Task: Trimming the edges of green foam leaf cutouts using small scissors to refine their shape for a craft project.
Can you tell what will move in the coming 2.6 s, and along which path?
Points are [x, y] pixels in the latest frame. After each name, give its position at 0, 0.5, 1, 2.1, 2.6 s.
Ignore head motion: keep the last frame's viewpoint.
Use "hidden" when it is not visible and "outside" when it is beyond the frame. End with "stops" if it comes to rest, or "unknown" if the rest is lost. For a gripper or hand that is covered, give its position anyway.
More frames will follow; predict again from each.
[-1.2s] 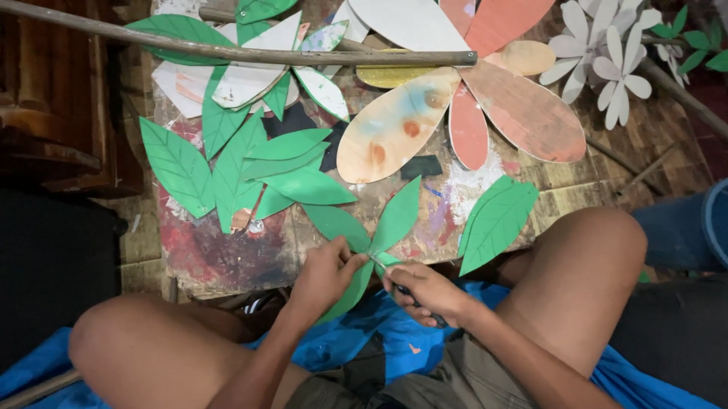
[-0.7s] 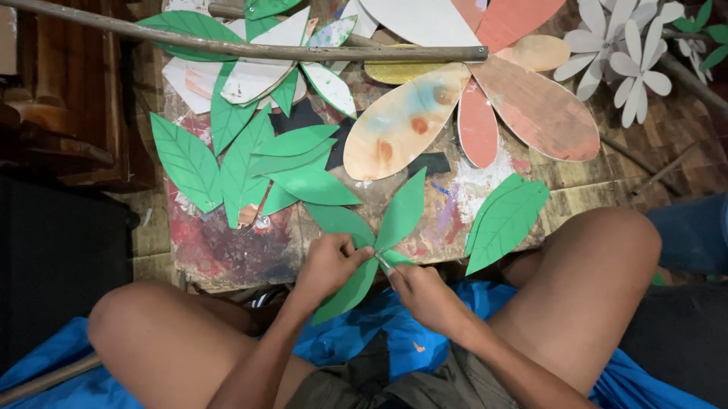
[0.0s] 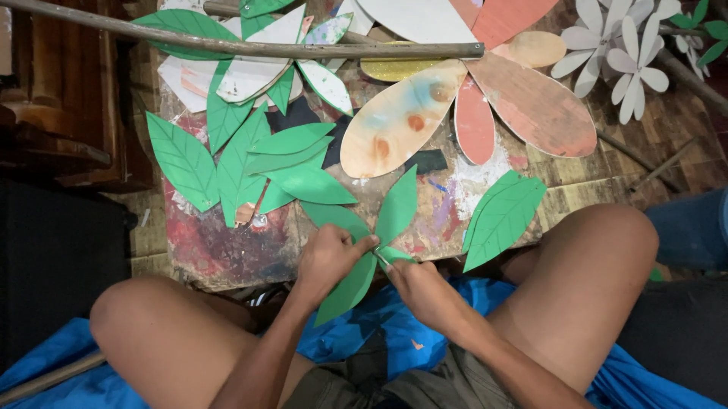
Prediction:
small black-handled scissors: [388, 267] [386, 267] [392, 269] [399, 268] [404, 263]

